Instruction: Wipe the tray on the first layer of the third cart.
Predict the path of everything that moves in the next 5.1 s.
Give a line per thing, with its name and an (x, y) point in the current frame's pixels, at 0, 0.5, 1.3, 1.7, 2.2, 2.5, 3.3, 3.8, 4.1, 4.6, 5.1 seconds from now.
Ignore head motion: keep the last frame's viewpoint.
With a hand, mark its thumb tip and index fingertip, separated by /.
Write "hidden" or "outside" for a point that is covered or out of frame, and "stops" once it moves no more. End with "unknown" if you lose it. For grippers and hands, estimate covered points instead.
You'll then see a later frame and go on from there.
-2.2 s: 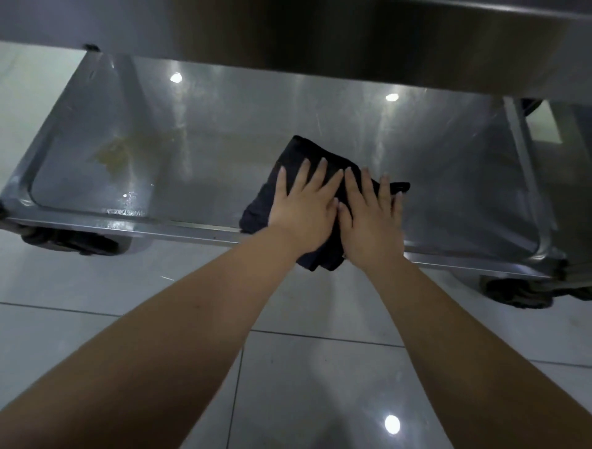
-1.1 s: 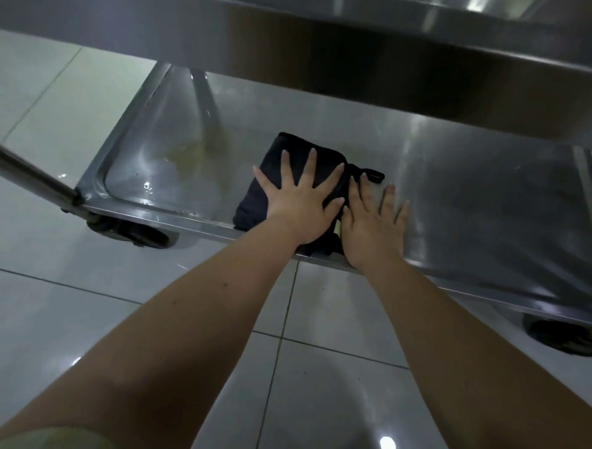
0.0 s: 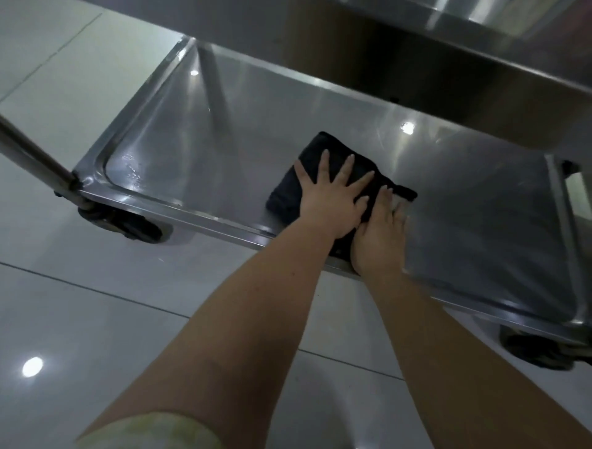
dark gray and yellow cleaning cloth: (331, 193) (264, 161) (286, 183) (148, 153) (278, 194) (192, 186) (279, 181) (356, 219) (312, 209) (403, 263) (404, 278)
left hand: (368, 196)/(370, 170) (298, 165)/(296, 136) (324, 188)/(321, 159) (184, 150)/(172, 121) (317, 201)/(310, 167) (223, 190)/(211, 153) (321, 191)/(313, 156) (381, 248)/(393, 211) (354, 225)/(343, 186) (382, 248)/(382, 227) (381, 258)/(376, 255)
right hand: (368, 220)/(386, 186) (355, 212)/(362, 186) (322, 213)/(340, 184) (308, 208)/(317, 180) (324, 210)/(334, 178) (323, 210)/(331, 183) (372, 257)/(415, 222) (404, 246)/(446, 213) (450, 230)/(464, 219) (439, 248)/(436, 227) (417, 253)/(400, 241)

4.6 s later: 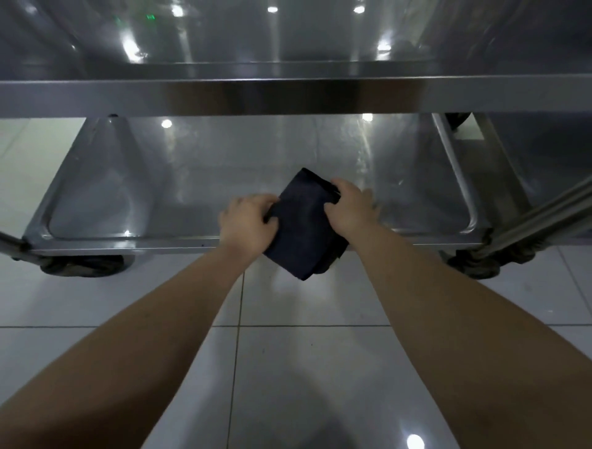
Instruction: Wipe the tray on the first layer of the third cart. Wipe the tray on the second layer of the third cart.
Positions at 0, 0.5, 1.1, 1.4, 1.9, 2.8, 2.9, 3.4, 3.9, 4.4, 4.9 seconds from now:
dark gray and yellow cleaning cloth: (304, 223) (300, 233) (312, 233) (351, 229) hidden hidden hidden hidden hidden hidden hidden
left hand: (277, 215)/(277, 200) (275, 223)/(266, 221) (282, 215)/(274, 208) (280, 236)/(309, 211) unknown
right hand: (329, 201)/(327, 186) (308, 211)/(290, 205) (348, 222)/(353, 207) (433, 265)/(401, 225) unknown

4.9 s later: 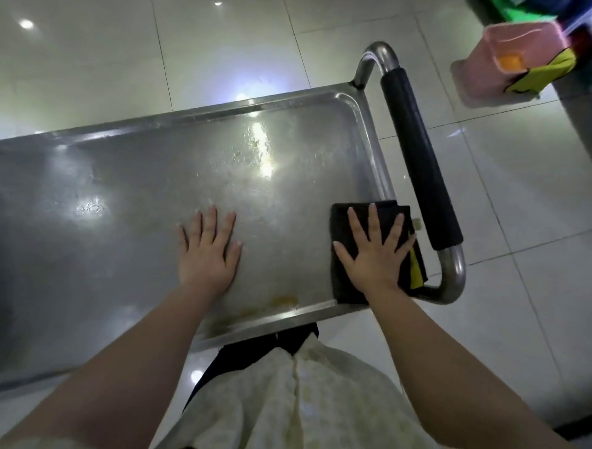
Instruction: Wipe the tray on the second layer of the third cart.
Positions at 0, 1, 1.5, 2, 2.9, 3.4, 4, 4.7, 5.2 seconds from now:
dark gray and yellow cleaning cloth: (375, 252) (267, 243) (272, 239) (291, 179) (251, 160) (291, 129) (224, 151) (252, 215) (262, 199)
left hand: (236, 239)/(228, 212) (218, 239)/(217, 211) (203, 201)/(200, 176) (208, 196)/(203, 171) (206, 198)/(192, 173) (205, 198)/(193, 173) (174, 196)/(166, 172) stops
right hand: (338, 243)/(357, 212) (231, 244)/(239, 208) (241, 239)/(250, 203) (256, 170)/(274, 141) (220, 167)/(219, 136) (259, 119)/(274, 91) (194, 159)/(191, 127) (222, 219)/(224, 185) (231, 200)/(239, 167)

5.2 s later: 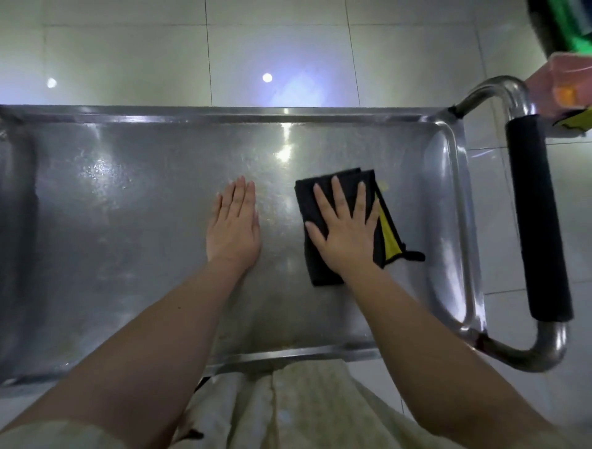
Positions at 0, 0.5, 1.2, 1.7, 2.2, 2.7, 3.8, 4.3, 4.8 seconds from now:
dark gray and yellow cleaning cloth: (343, 226) (357, 308) (393, 248) (432, 200) (440, 257) (442, 311) (358, 314) (198, 296) (324, 264)
left hand: (252, 210)/(245, 181) (306, 220)/(302, 190) (305, 216)/(303, 189) (306, 221)/(302, 193) (307, 216)/(304, 189) (252, 229)/(249, 204) (174, 263)/(173, 230) (132, 238)/(139, 208) (145, 222)/(148, 190)
right hand: (310, 221)/(322, 187) (325, 305)/(333, 269) (360, 241)/(373, 209) (401, 184)/(417, 156) (409, 244)/(423, 214) (410, 298)/(419, 268) (335, 292)/(363, 270) (154, 292)/(169, 252) (299, 240)/(325, 216)

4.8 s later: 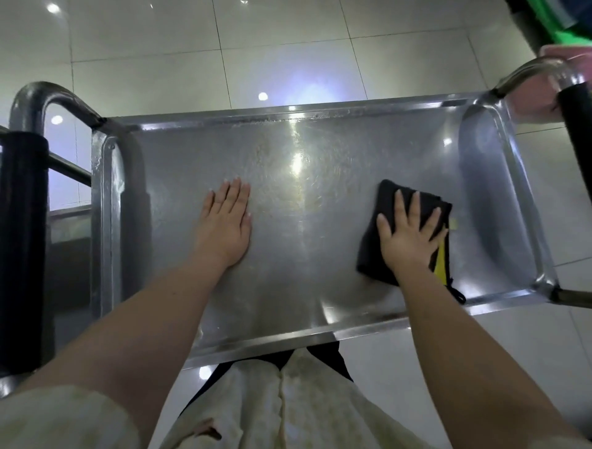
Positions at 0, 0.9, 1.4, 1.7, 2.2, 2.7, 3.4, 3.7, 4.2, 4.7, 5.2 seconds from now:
dark gray and yellow cleaning cloth: (407, 236) (410, 194) (293, 178) (380, 163) (338, 148) (313, 149) (263, 167) (286, 266) (322, 146) (343, 275) (348, 148)
left hand: (247, 211)/(242, 184) (239, 209)/(235, 184) (237, 207)/(227, 181) (241, 206)/(232, 179) (231, 187)/(221, 161) (232, 187)/(223, 165) (211, 180)/(199, 156) (211, 180)/(207, 161) (222, 186)/(215, 161) (230, 193)/(232, 169) (238, 194)/(233, 166)
right hand: (382, 216)/(401, 194) (387, 172)/(408, 156) (262, 173)/(266, 145) (355, 147)/(369, 126) (311, 131)/(326, 109) (282, 143)/(283, 117) (232, 172)/(228, 146) (254, 284)/(244, 249) (292, 137)/(298, 111) (309, 271)/(320, 240) (319, 135)/(332, 112)

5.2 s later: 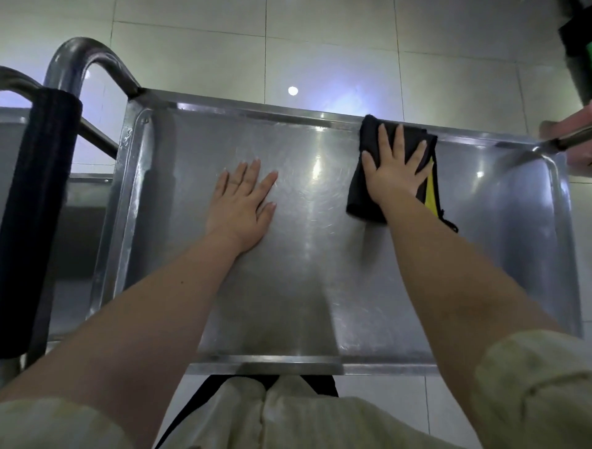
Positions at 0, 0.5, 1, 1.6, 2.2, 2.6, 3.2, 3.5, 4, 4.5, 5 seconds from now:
dark gray and yellow cleaning cloth: (394, 172) (397, 331) (379, 324) (190, 317) (269, 310) (186, 304) (153, 255) (270, 232) (329, 246) (156, 184) (311, 180)
left hand: (271, 200)/(271, 169) (277, 209)/(272, 172) (206, 252)/(221, 240) (56, 250)/(93, 239) (77, 213)/(119, 217) (71, 213)/(110, 211) (74, 223)/(101, 217) (70, 217)/(101, 210) (87, 127)/(121, 121) (88, 144)/(113, 154) (69, 176)/(103, 167)
right hand: (367, 153)/(385, 130) (368, 314)/(390, 284) (347, 307)/(366, 275) (146, 309)/(163, 269) (239, 279)/(268, 254) (151, 302)/(164, 263) (107, 242)/(128, 207) (238, 214)/(257, 186) (304, 221)/(329, 201) (110, 181)/(126, 140) (285, 148)/(311, 134)

